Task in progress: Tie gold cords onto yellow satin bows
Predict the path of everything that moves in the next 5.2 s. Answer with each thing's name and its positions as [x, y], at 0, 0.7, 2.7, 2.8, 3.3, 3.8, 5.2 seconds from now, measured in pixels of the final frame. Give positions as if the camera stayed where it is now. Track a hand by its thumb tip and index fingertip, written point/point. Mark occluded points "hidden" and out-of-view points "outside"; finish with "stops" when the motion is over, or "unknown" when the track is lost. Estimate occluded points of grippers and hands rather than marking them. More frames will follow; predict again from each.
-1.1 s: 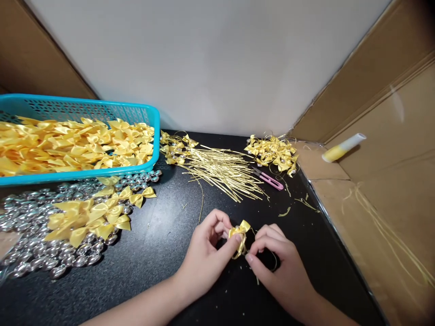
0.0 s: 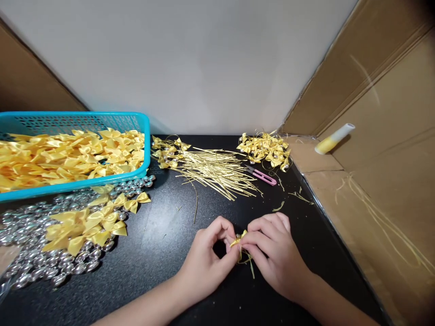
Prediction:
gold cord: [249, 260] [251, 258] [282, 232] [288, 232] [223, 207] [220, 203] [218, 191]
left hand: [240, 243]/[234, 245] [238, 240]/[234, 244] [240, 235]/[237, 238] [242, 235]/[238, 238] [241, 240]/[233, 236] [241, 241]/[240, 230] [243, 249]/[232, 248]
right hand: [247, 238]/[242, 246] [268, 244]/[266, 241] unknown

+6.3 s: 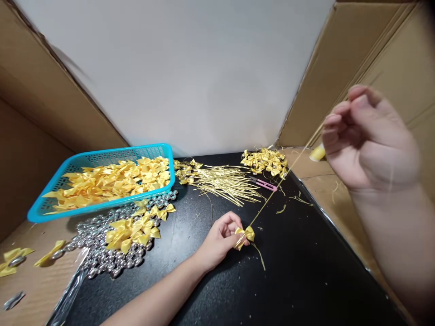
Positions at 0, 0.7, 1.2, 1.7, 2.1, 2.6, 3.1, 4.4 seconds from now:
yellow satin bow: [245, 236] [248, 240] [247, 234] [244, 231] [244, 229] [246, 231] [244, 229] [243, 224]
gold cord: [282, 181] [241, 199] [231, 207] [224, 205] [224, 204] [224, 205] [252, 247] [275, 236]
left hand: [250, 235]/[240, 231] [255, 240]/[239, 238] [251, 232]/[240, 231] [250, 231]/[240, 228] [248, 228]/[238, 229] [248, 232]/[241, 237] [247, 224]/[233, 227] [246, 223]/[241, 226]
right hand: [344, 98]/[340, 89] [225, 124]/[225, 124] [229, 191]/[227, 191] [247, 230]/[240, 230] [252, 237]/[243, 232] [253, 229]/[248, 228] [257, 233]/[255, 244] [327, 211]/[330, 238]

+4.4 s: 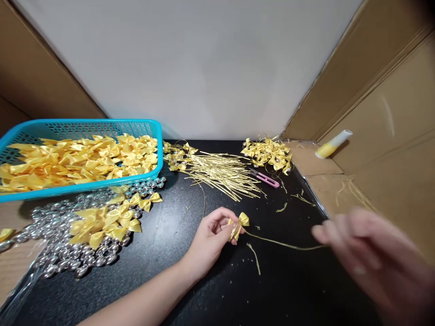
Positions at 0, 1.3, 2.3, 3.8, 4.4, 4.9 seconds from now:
yellow satin bow: [241, 224] [247, 231] stops
gold cord: [279, 243] [256, 247] [256, 245] [256, 248] stops
left hand: [245, 224]/[237, 226] [246, 233]/[241, 235] [247, 235]/[241, 238] [247, 237]/[242, 238] [247, 237]/[242, 236] [246, 236]/[247, 238]
right hand: [349, 222]/[346, 253] [263, 242]/[268, 256] [262, 245]/[270, 262] stops

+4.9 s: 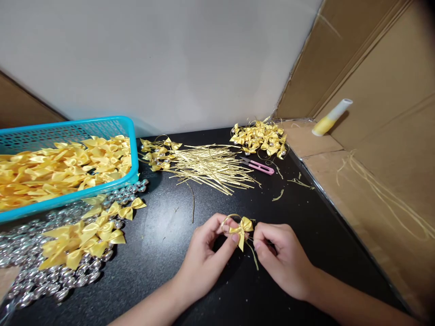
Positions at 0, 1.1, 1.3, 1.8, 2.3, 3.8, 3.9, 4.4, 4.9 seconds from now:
right hand: [256, 241]/[268, 257] [247, 233]/[252, 251] [247, 233]/[253, 251] [246, 233]/[246, 244] [243, 236]/[242, 240] [244, 239]/[245, 245] stops

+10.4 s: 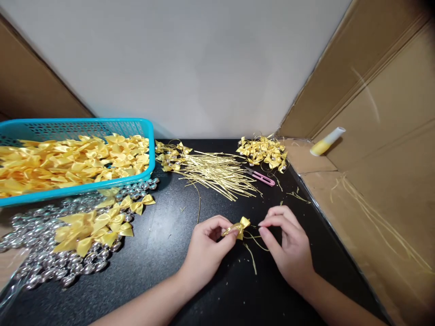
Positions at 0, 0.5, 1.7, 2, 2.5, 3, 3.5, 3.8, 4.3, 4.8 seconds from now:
gold cord: [254, 243] [256, 259] [301, 223] [309, 219] [302, 205] [308, 204] [270, 219] [266, 214] [261, 218] [263, 217]
left hand: [240, 231]/[237, 240] [242, 239]/[243, 249] [237, 229]/[233, 239] [237, 231]/[234, 241] [239, 235]/[231, 243] [238, 233]/[230, 243] [236, 228]/[229, 232] [235, 225]/[228, 233] [235, 224]/[227, 232] [237, 228]/[232, 235]
right hand: [260, 228]/[257, 230] [248, 237]/[240, 233] [404, 220]/[416, 215] outside [370, 174]/[390, 170] [389, 166]/[419, 160] [286, 201]/[284, 191] [237, 246]/[243, 244] [251, 262]/[261, 284] [246, 239]/[244, 252]

